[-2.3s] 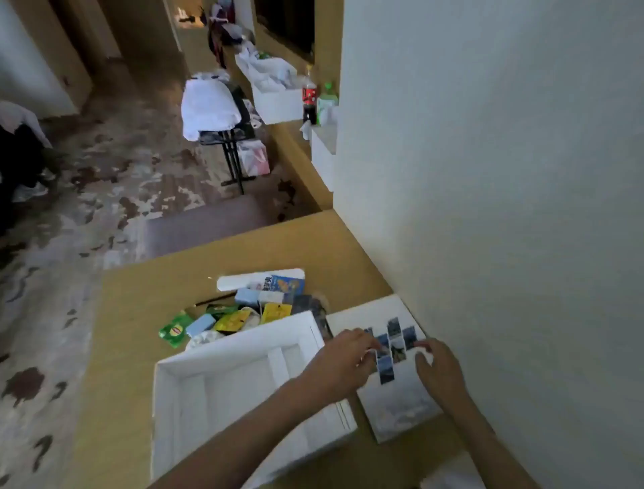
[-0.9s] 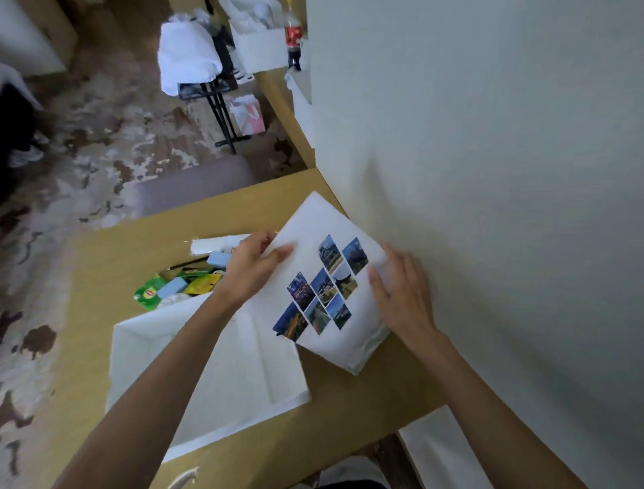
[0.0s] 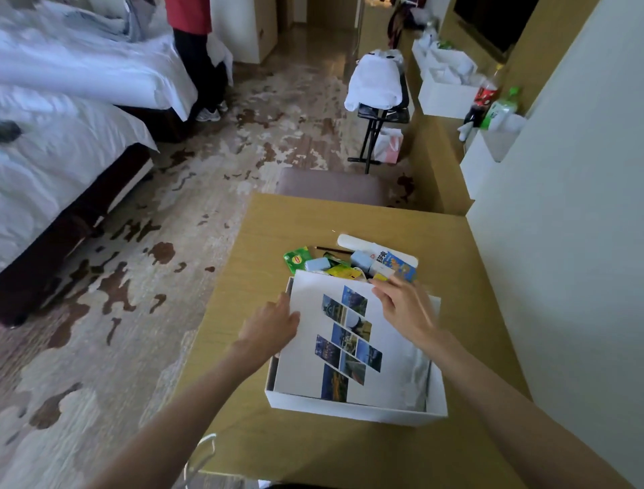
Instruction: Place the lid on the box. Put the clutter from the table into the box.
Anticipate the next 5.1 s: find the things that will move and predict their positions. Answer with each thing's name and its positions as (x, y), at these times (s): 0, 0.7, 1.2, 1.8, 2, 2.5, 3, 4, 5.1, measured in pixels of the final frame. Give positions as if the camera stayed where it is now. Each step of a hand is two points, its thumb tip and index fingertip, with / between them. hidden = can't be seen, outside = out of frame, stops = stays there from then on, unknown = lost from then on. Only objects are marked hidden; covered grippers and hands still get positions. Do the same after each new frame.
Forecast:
white lid with photo collage: (351, 341) (355, 363) (355, 373) stops
white patterned cloth pouch: (323, 278) (323, 278) (323, 278) (323, 278) (323, 278) (317, 286) (311, 279) (350, 249) (325, 331)
cream cloth pouch: hidden hidden hidden hidden hidden hidden (313, 266) (293, 259) (317, 352)
left hand: (293, 309)/(285, 306) (330, 367)/(340, 326) (336, 290)/(335, 280) (315, 284)/(320, 288) (306, 275)/(308, 277) (312, 279)/(308, 274) (308, 265)/(309, 264) (285, 255)/(275, 250) (315, 342)/(315, 329)
right hand: (378, 290)/(371, 279) (361, 373)/(359, 331) (390, 300)/(391, 295) (367, 286)/(380, 298) (347, 288)/(349, 289) (327, 293)/(331, 284) (312, 271)/(314, 260) (358, 247)/(359, 243) (326, 330)/(328, 317)

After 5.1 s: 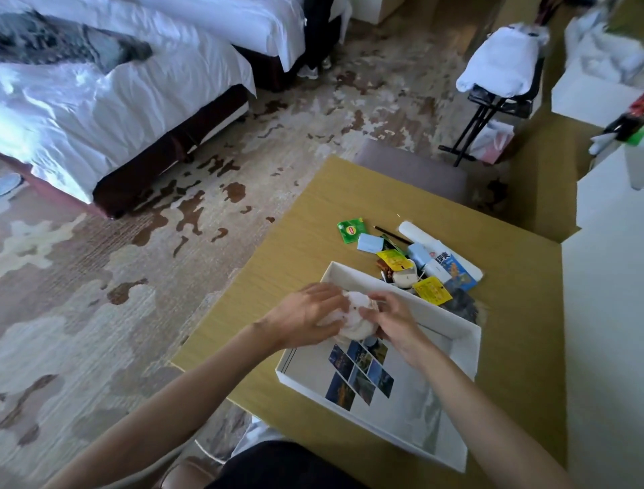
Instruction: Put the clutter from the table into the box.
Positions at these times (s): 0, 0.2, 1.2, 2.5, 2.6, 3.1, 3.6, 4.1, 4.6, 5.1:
white patterned cloth pouch: (356, 311) (339, 306) (345, 309) stops
light blue charger: (370, 243) (370, 243) (376, 244) (366, 293) (362, 313) (334, 362) (309, 378) (304, 377) stops
light blue charger: (419, 254) (419, 254) (419, 254) (401, 306) (393, 324) (358, 379) (330, 388) (335, 396) stops
left hand: (344, 317)/(347, 305) (320, 279)/(325, 272) (374, 248)/(378, 231) (371, 314)/(378, 287) (364, 329)/(376, 304) (324, 364)/(343, 347) (312, 364)/(315, 363) (372, 299)/(380, 297) (400, 272)/(413, 266) (404, 279)/(422, 271)
right hand: (358, 310)/(364, 298) (347, 310)/(351, 296) (420, 267)/(421, 271) (394, 309)/(399, 291) (389, 325)/(391, 307) (353, 376)/(360, 368) (331, 389)/(340, 386) (401, 323)/(397, 320) (446, 275)/(445, 268) (429, 267)/(442, 271)

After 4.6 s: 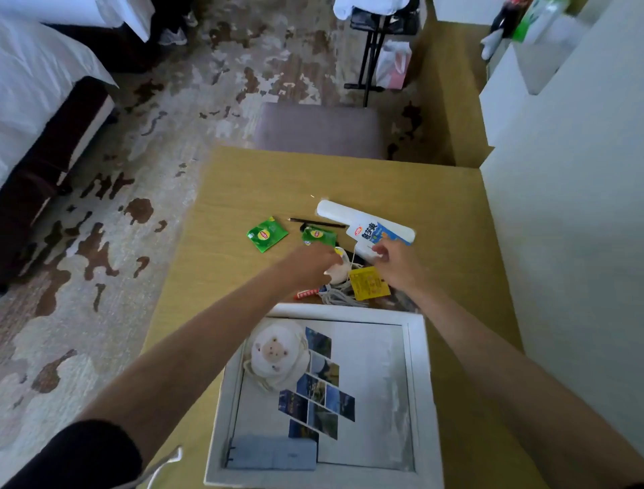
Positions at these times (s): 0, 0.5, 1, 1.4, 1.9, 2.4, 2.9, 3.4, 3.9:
white charger: (366, 250) (366, 250) (396, 274) (355, 407) (336, 453) stops
white oval earbud case: (339, 270) (342, 276) (338, 262) (316, 386) (307, 395) (302, 394) stops
green Lipton tea bag: (319, 236) (319, 236) (319, 236) (319, 236) (319, 236) (319, 236) (319, 236) (320, 233) (311, 225)
left hand: (327, 273)/(340, 259) (336, 274)/(353, 257) (353, 284)/(337, 249) (324, 395)/(328, 370) (295, 408)/(315, 380) (285, 364)/(297, 350) (266, 255)/(274, 252) (270, 235)/(260, 220) (246, 234)/(250, 237)
right hand: (376, 257)/(374, 248) (359, 249)/(374, 246) (395, 283)/(388, 268) (355, 435)/(356, 406) (333, 465)/(334, 446) (330, 397)/(330, 393) (329, 266)/(327, 266) (316, 231)/(340, 230) (321, 224)/(317, 224)

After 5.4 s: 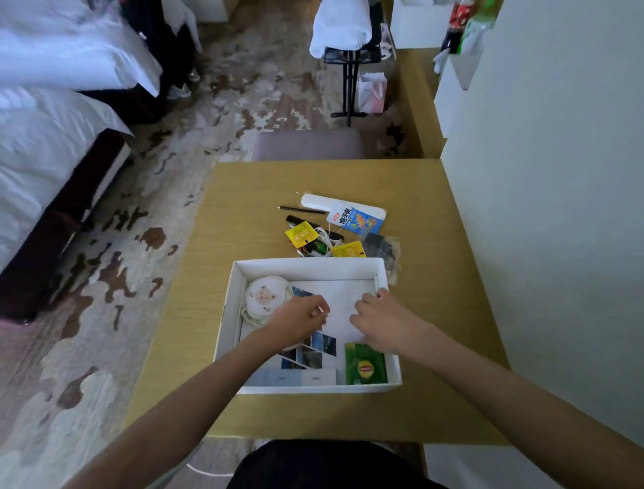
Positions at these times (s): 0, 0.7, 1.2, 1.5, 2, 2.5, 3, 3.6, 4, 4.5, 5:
yellow tea bag: (302, 234) (306, 231) (304, 238) (302, 219) (324, 254) (354, 348) (361, 360) (379, 362) hidden hidden hidden
yellow tea bag: (348, 250) (347, 253) (351, 248) (340, 218) (339, 256) (360, 343) (367, 356) (365, 366) stops
keys with brown fob: (299, 245) (299, 245) (299, 245) (299, 245) (299, 245) (299, 245) (299, 245) (299, 245) (299, 245) (303, 245) (272, 218)
green snack stick: (319, 246) (319, 246) (319, 246) (319, 246) (319, 246) (319, 246) (319, 246) (319, 246) (319, 246) (307, 234) (298, 218)
left hand: (324, 312)/(327, 312) (300, 236)/(300, 228) (304, 242)/(288, 222) (295, 217)/(297, 218) (326, 258)/(330, 247) (351, 333)/(357, 320) (359, 336)/(368, 328) (324, 267)/(334, 263) (283, 237)/(287, 234) (295, 244)/(299, 236) (270, 204)/(273, 206)
right hand: (361, 329)/(357, 316) (344, 249)/(345, 240) (348, 248)/(348, 242) (340, 213)/(341, 217) (339, 252)/(350, 233) (372, 306)/(371, 296) (379, 300)/(374, 293) (364, 261)/(360, 257) (319, 237)/(317, 234) (313, 241)/(322, 240) (309, 220)/(313, 225)

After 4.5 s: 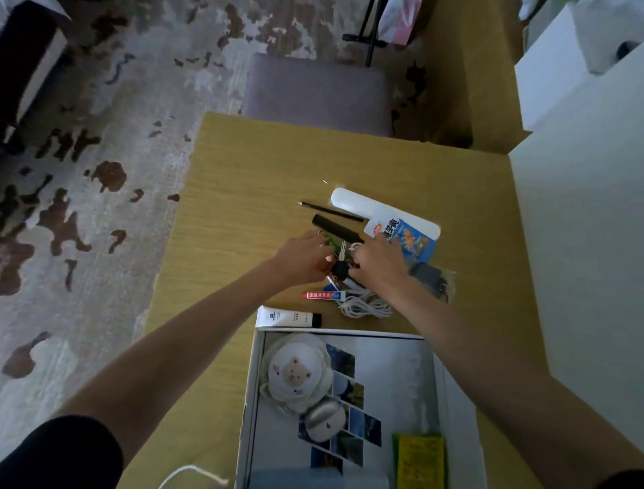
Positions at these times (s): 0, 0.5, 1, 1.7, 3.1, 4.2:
keys with brown fob: (335, 269) (313, 257) (307, 405) (348, 450) stops
green snack stick: (340, 253) (343, 249) (388, 349) (357, 430) (335, 440) (335, 440)
small red and blue toothpaste tube: (324, 295) (324, 295) hidden hidden (320, 284) (298, 443)
small white tube with red end: (352, 283) (352, 283) (352, 283) (352, 283) (345, 273) (331, 408)
left hand: (325, 269)/(329, 254) (315, 244)/(317, 241) (324, 358)/(334, 367) (303, 397)/(316, 397) (319, 288)/(316, 280) (265, 459)/(284, 445)
right hand: (349, 266)/(360, 266) (362, 258)/(363, 262) (423, 367)/(421, 365) (381, 438)/(382, 432) (342, 270)/(358, 274) (343, 436)/(351, 430)

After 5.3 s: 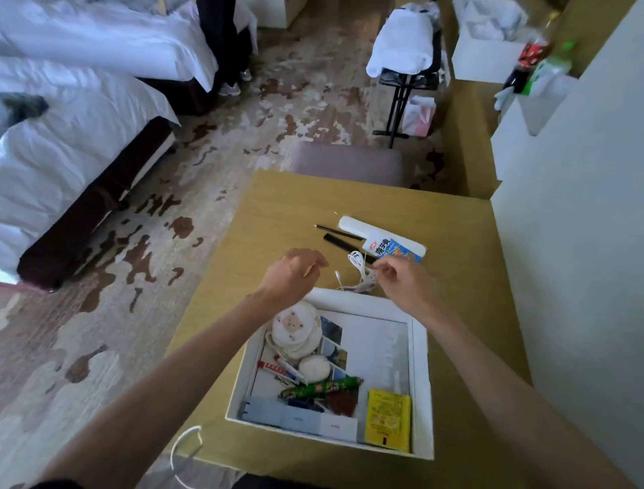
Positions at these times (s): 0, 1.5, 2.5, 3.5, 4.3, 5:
coiled white cable: hidden (361, 255) (349, 335) (343, 322) stops
bundled thin white cable: (359, 265) (359, 265) (359, 265) (359, 265) (358, 264) (382, 258)
left hand: (316, 263)/(324, 264) (348, 265)/(351, 268) (338, 316)/(333, 329) (331, 262)/(338, 259) (332, 271)/(335, 269) (382, 263)/(381, 264)
right hand: (376, 271)/(372, 269) (362, 265)/(374, 258) (340, 328)/(349, 329) (363, 310)/(363, 305) (353, 271)/(352, 275) (389, 239)/(385, 236)

